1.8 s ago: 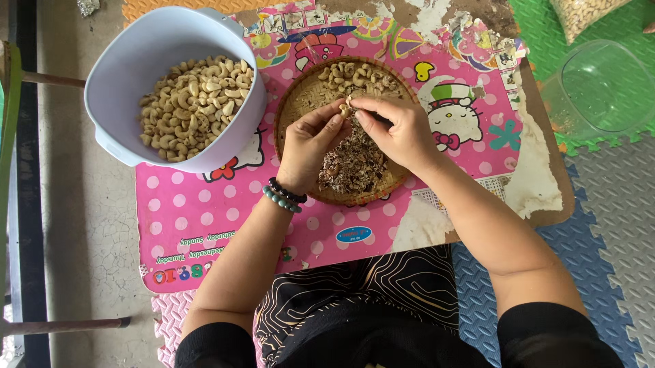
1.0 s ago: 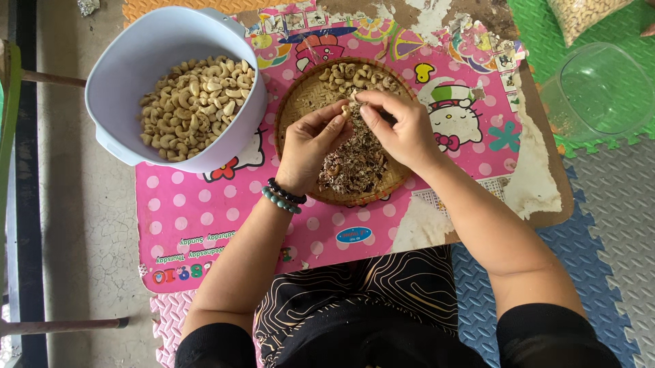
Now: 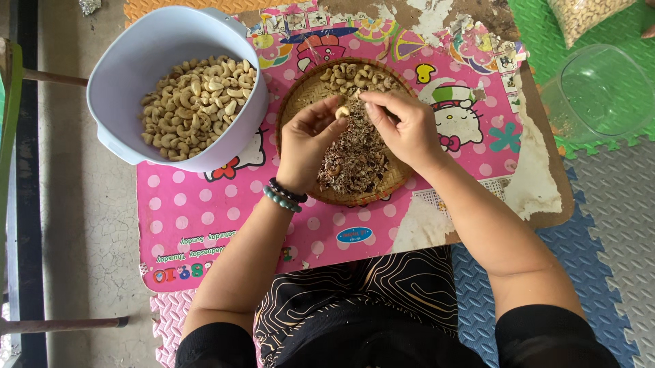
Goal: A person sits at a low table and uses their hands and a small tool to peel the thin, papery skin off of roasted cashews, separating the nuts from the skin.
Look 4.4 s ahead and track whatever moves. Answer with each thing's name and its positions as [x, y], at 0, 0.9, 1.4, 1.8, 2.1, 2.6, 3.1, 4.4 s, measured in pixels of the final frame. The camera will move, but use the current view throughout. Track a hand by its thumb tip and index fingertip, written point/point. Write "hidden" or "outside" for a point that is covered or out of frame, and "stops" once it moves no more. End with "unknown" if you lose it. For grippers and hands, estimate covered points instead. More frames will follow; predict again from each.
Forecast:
small metal peeling tool: [358, 94] [351, 107] [356, 101] [377, 79] [385, 73] [383, 71] [354, 95] [354, 98]
left hand: [346, 121]/[337, 99] [345, 118]/[330, 91] [349, 121]/[334, 92] [215, 60]/[224, 61] [252, 65]/[252, 58] [345, 98]/[342, 103] [349, 116]/[345, 99] [349, 117]/[345, 108]
right hand: [370, 102]/[359, 95] [362, 113]/[351, 107] [365, 107]/[354, 103] [386, 92]/[382, 83] [390, 88]/[389, 77] [392, 85]/[387, 74] [363, 108]/[353, 95] [364, 109]/[353, 101]

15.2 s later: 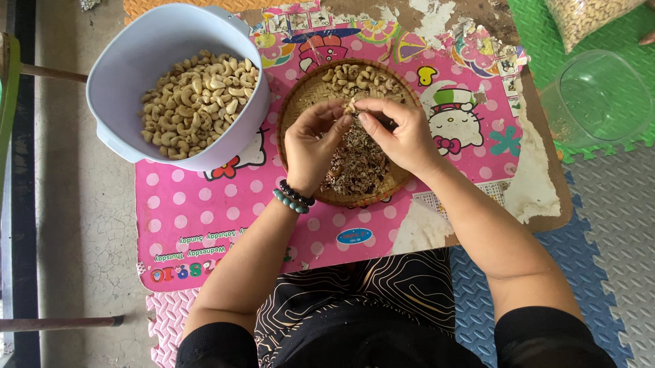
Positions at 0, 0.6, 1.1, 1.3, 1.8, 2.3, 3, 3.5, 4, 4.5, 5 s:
small metal peeling tool: [353, 101] [364, 92] [386, 67] [392, 64] [390, 67] [359, 92] [353, 106] stops
left hand: [349, 116]/[342, 101] [337, 109]/[336, 100] [317, 73]/[314, 56] [357, 88]/[365, 83] [351, 81]/[357, 72] [346, 113]/[345, 90] [351, 122]/[343, 96] [353, 122]/[342, 100] [346, 116]/[340, 95] stops
right hand: [363, 110]/[353, 101] [375, 105]/[363, 94] [389, 88]/[390, 72] [397, 82]/[393, 67] [398, 82]/[390, 72] [370, 104]/[358, 93] [362, 113]/[352, 106] stops

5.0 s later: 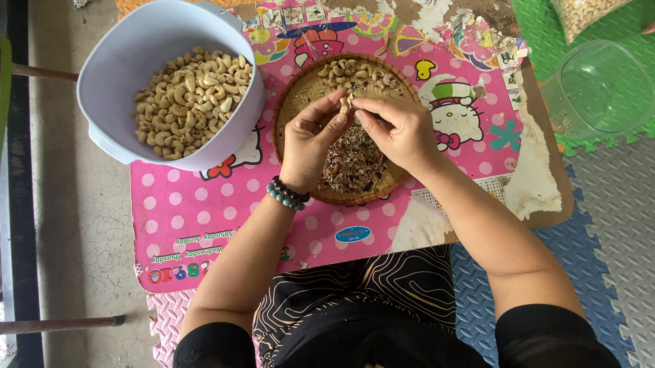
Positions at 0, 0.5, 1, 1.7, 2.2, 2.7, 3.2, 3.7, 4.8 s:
left hand: [345, 114]/[340, 91] [347, 117]/[344, 93] [349, 117]/[346, 96] [347, 114]/[347, 95] [346, 114]/[347, 95] [344, 114]/[339, 94] [348, 116]/[345, 97] [351, 119]/[347, 99] [348, 114]/[351, 104]

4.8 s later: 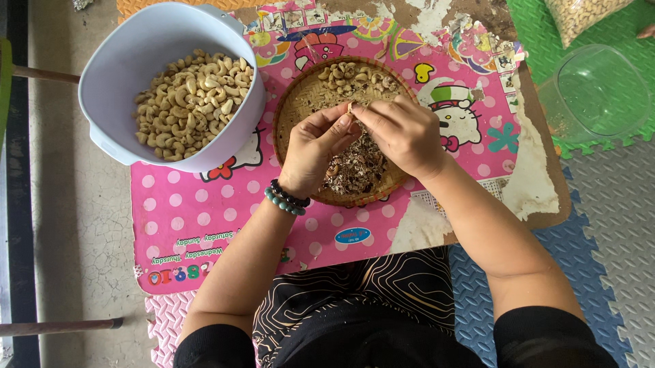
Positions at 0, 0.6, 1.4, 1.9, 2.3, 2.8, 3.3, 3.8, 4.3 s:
small metal peeling tool: [351, 105] [350, 101] [354, 97] [352, 98] [347, 104] [346, 105] [349, 105] [346, 106] [360, 89]
cashew nut: [351, 111] [349, 112] [351, 107] [347, 108] [338, 105] [339, 109] [345, 115] [343, 111] [332, 109]
left hand: [348, 117]/[351, 107] [353, 123]/[346, 101] [345, 116]/[347, 98] [343, 115]/[344, 96] [333, 113]/[336, 98] [337, 114]/[336, 105] [344, 117]/[343, 108] [339, 113]/[339, 106] [328, 109]/[342, 110]
right hand: [370, 113]/[354, 105] [358, 114]/[349, 99] [370, 108]/[357, 98] [361, 110]/[351, 97] [355, 114]/[347, 101] [357, 115]/[347, 104] [361, 112]/[349, 103] [357, 115]/[347, 105] [370, 101]/[360, 90]

